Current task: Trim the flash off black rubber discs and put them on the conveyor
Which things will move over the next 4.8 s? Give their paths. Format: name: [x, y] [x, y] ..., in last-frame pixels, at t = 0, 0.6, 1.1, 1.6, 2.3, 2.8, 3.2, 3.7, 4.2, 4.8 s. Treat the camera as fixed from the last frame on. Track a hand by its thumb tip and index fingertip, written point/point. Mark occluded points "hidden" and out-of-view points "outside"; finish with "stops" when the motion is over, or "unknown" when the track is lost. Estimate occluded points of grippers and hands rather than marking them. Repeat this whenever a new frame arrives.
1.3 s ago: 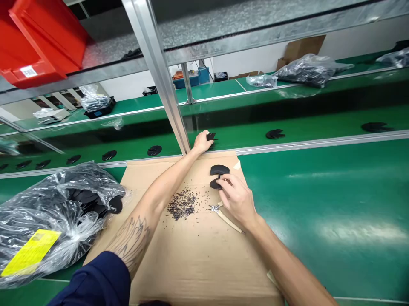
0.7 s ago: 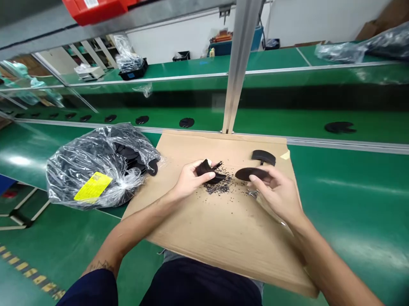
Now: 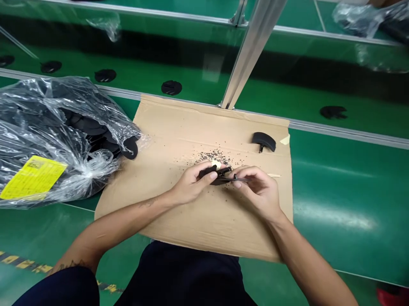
black rubber disc: [229, 179] [225, 181] [224, 183] [221, 186] [220, 189] [219, 193] [219, 185] [215, 195] [213, 198] [208, 166]
curved black piece with stem: [212, 173] [218, 174] [220, 179] [218, 181] [218, 185] [217, 188] [219, 181] hidden hidden hidden
left hand: [219, 171]/[227, 167] [223, 191]/[230, 169] [225, 186]/[226, 175] [228, 190]/[228, 176] [230, 195]/[232, 182] [229, 198]/[232, 188] [226, 203]/[234, 175] [225, 189]/[222, 186] [223, 193]/[222, 191] [211, 161]/[213, 156]
right hand: [233, 181]/[237, 179] [230, 184]/[234, 182] [227, 181]/[229, 184] [225, 184]/[230, 187] [225, 189]/[229, 191] [223, 191]/[227, 193] [225, 186]/[231, 188] [224, 190]/[224, 187] [227, 196]/[223, 192] [252, 194]/[257, 169]

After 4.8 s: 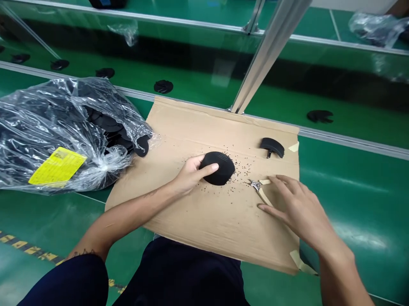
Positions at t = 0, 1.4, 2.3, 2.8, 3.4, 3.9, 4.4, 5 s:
black rubber disc: [217, 168] [221, 177] [221, 178] [224, 175] [227, 182] [227, 186] [227, 186] [231, 183]
cream-handled cutters: [263, 190] [245, 185] [245, 184] [240, 194] [249, 186] [249, 187] [247, 188] [251, 189]
left hand: [221, 164]/[222, 159] [227, 184]/[232, 174] [229, 184]/[234, 173] [227, 180]/[226, 166] [225, 181]/[230, 177] [225, 183]/[229, 181] [227, 185]/[231, 181] [230, 187]/[230, 180]
right hand: [258, 200]/[265, 174] [239, 188]/[239, 172] [237, 185]/[239, 172] [232, 197]/[232, 183] [241, 187]/[242, 171] [241, 187]/[242, 174] [241, 187]/[239, 175] [240, 190]/[237, 179]

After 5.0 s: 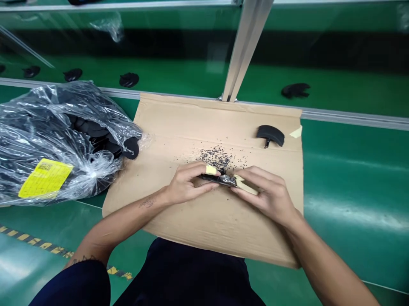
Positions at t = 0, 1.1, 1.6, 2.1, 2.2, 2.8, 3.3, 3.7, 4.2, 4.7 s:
black rubber disc: [218, 179] [196, 61] [160, 81] stops
cream-handled cutters: [242, 184] [280, 196] [273, 191] stops
black rubber disc: [131, 148] [131, 148] [131, 148] [131, 148] [131, 148] [131, 148] [131, 148] [132, 131] [185, 142] [219, 170]
curved black piece with stem: [295, 90] [295, 90] [295, 90] [295, 90] [295, 90] [166, 170] [138, 182] [160, 174] [184, 155] [208, 165]
left hand: [220, 184]/[221, 176] [204, 73]/[202, 73] [169, 96]/[170, 96] [107, 161]/[115, 158] [102, 161]/[112, 160] [141, 185]/[146, 171] [93, 194]/[105, 188] [115, 187]/[129, 178] [145, 163]/[158, 151] [213, 178]/[218, 158]
right hand: [233, 186]/[229, 174] [270, 193]/[270, 178] [308, 110]/[299, 109] [302, 63]/[301, 68] [304, 58]/[303, 74] [167, 162]/[169, 160] [139, 137]/[141, 139] [131, 139]/[136, 133] [191, 143]/[196, 146] [225, 172]/[230, 168]

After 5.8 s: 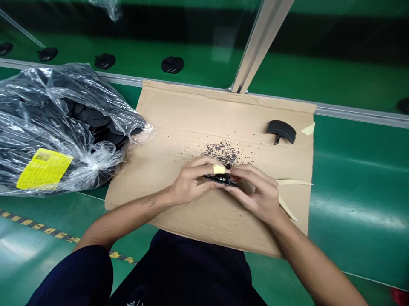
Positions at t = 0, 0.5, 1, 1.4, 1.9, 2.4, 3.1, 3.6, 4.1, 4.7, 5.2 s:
cream-handled cutters: [284, 192] [284, 192] [284, 192] [284, 192] [284, 192] [284, 192] [284, 192] [262, 177] [247, 179] stops
black rubber disc: [221, 181] [220, 184] [220, 185] [218, 187] [220, 186] [213, 192] [215, 176] [213, 172] [217, 168] stops
left hand: [225, 183]/[232, 172] [227, 193]/[233, 174] [228, 190]/[234, 179] [227, 192]/[231, 182] [219, 176]/[229, 182] [227, 189]/[225, 187] [219, 168]/[219, 162] [223, 177]/[222, 163] [222, 176]/[226, 167] [223, 181]/[227, 170] [222, 179]/[228, 166]
right hand: [226, 184]/[224, 173] [227, 185]/[220, 181] [226, 185]/[219, 183] [226, 186]/[221, 184] [227, 187]/[222, 186] [225, 192]/[222, 187] [275, 202]/[280, 176] [249, 178]/[246, 160] [239, 184]/[237, 166] [239, 187]/[236, 167] [236, 183]/[231, 173]

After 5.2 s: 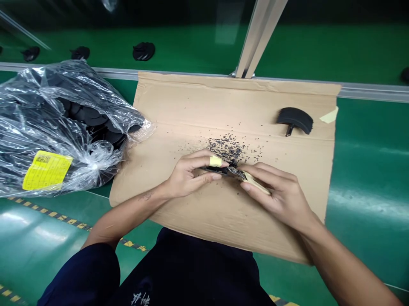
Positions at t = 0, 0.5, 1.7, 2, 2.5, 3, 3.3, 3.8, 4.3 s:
cream-handled cutters: [249, 179] [249, 177] [255, 178] [255, 174] [243, 196] [255, 181] [252, 182] [252, 183] [249, 185]
black rubber disc: [216, 170] [216, 170] [218, 172] [216, 166] [222, 169] [227, 177] [227, 179] [227, 181] [225, 185]
left hand: [223, 178]/[230, 163] [224, 175]/[231, 161] [224, 178]/[229, 166] [224, 170]/[225, 157] [223, 172]/[227, 160] [223, 176]/[232, 166] [225, 179]/[233, 170] [223, 181]/[233, 171] [220, 181]/[233, 174]
right hand: [240, 181]/[234, 170] [242, 180]/[241, 162] [245, 180]/[240, 166] [245, 177]/[244, 160] [234, 196]/[233, 183] [245, 182]/[245, 165] [245, 185]/[242, 168] [245, 184]/[244, 170] [245, 184]/[241, 172]

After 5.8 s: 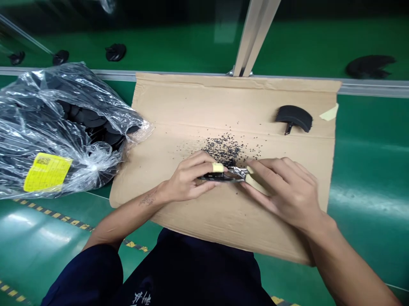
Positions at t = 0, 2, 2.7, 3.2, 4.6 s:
cream-handled cutters: [252, 178] [285, 187] stops
black rubber disc: [220, 178] [175, 52] stops
curved black piece with stem: [369, 66] [308, 128] [227, 179] [241, 182] [235, 174]
black rubber disc: hidden [128, 115] [125, 122] [219, 177] [224, 179]
left hand: [222, 180]/[227, 169] [126, 118]/[125, 97] [122, 119]/[124, 113] [200, 174]/[213, 168] [221, 174]/[232, 158]
right hand: [244, 177]/[244, 161] [315, 110]/[312, 125] [219, 177]/[229, 153] [229, 179]/[226, 167] [223, 179]/[224, 175]

